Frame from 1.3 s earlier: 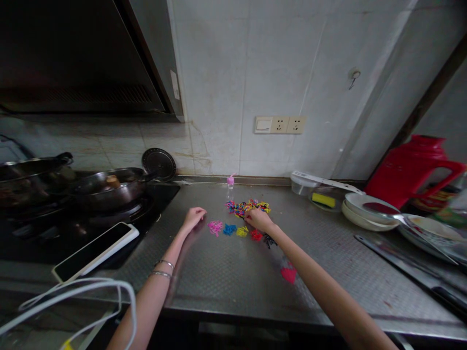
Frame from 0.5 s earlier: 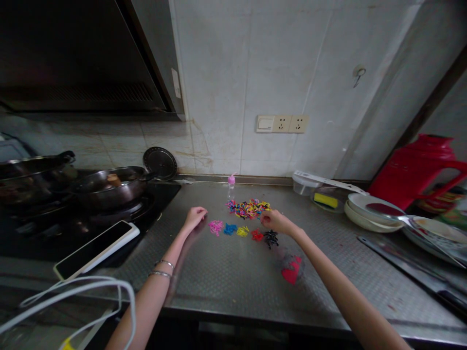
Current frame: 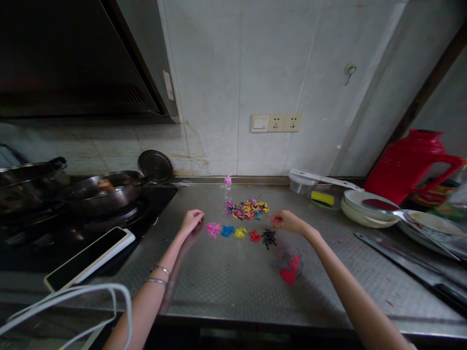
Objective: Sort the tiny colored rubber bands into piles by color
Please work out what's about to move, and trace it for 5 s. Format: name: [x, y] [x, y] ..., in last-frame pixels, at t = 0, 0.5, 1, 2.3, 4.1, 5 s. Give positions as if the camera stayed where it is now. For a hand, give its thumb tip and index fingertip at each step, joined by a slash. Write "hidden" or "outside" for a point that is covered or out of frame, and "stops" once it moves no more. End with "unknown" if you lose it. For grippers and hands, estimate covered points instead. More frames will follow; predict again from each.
yellow rubber band: hidden [268, 206] [267, 206] [247, 214] hidden hidden
left hand: [203, 214]/[204, 216] [204, 214]/[205, 217] [203, 214]/[205, 217] [214, 205]/[216, 207] [239, 227]/[242, 229] [221, 208]/[221, 211]
right hand: [277, 223]/[272, 225] [270, 211]/[266, 209] [268, 208]/[267, 208] [250, 216]/[246, 218] unknown

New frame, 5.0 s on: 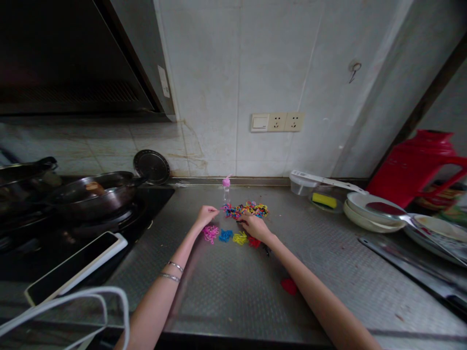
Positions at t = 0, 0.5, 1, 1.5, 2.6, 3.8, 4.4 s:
black rubber band: [239, 222] [238, 221] [238, 219] [255, 216] hidden hidden hidden
pink rubber band: hidden hidden hidden hidden [223, 212] [211, 226] hidden
left hand: [219, 212]/[219, 214] [217, 213]/[216, 215] [216, 214]/[217, 216] [217, 215]/[217, 217] [222, 214]/[223, 215] [211, 226]/[211, 228] [210, 214]/[211, 214]
right hand: [244, 223]/[238, 222] [243, 222]/[237, 220] [241, 222]/[235, 213] [260, 223]/[250, 215] [269, 222]/[264, 218] [269, 222]/[265, 216] [266, 221]/[262, 218]

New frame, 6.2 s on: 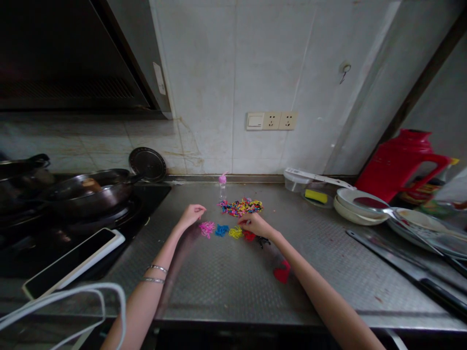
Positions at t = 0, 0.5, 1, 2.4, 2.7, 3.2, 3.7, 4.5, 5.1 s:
blue rubber band: hidden hidden [246, 214] [226, 224] hidden hidden hidden hidden hidden
blue rubber band: hidden hidden hidden hidden hidden [255, 214] [256, 213] [224, 215] hidden
left hand: [205, 211]/[207, 212] [208, 211]/[210, 207] [243, 220]/[246, 219] [225, 225]/[227, 226] [225, 221]/[226, 220] [217, 210]/[217, 210] [215, 210]/[215, 211] stops
right hand: [244, 225]/[238, 225] [264, 214]/[259, 212] [268, 212]/[263, 211] [268, 211]/[263, 211] [259, 213]/[258, 212] [256, 215]/[255, 215] [257, 214]/[254, 213] [228, 219]/[222, 217] [235, 221]/[230, 222]

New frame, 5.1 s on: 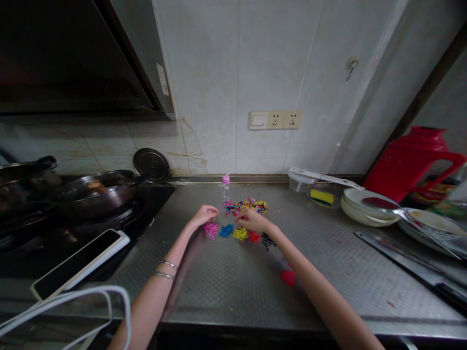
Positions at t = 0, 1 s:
right hand: [240, 222]/[234, 223] [250, 222]/[243, 224]

